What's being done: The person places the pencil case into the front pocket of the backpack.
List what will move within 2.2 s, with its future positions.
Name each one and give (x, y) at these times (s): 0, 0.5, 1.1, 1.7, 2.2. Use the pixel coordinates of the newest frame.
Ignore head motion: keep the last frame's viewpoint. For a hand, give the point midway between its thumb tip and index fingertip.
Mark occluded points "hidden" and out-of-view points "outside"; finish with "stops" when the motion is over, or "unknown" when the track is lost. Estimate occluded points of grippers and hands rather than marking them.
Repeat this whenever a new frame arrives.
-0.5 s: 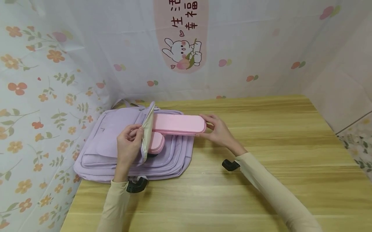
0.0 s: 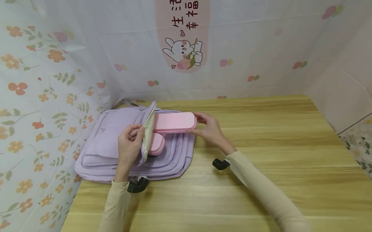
pink pencil case: (169, 122) (165, 123) (163, 122) (161, 122) hidden
left hand: (144, 128) (144, 128) (145, 128) (146, 129) (157, 131)
right hand: (191, 122) (186, 124) (177, 123) (167, 125) (176, 124)

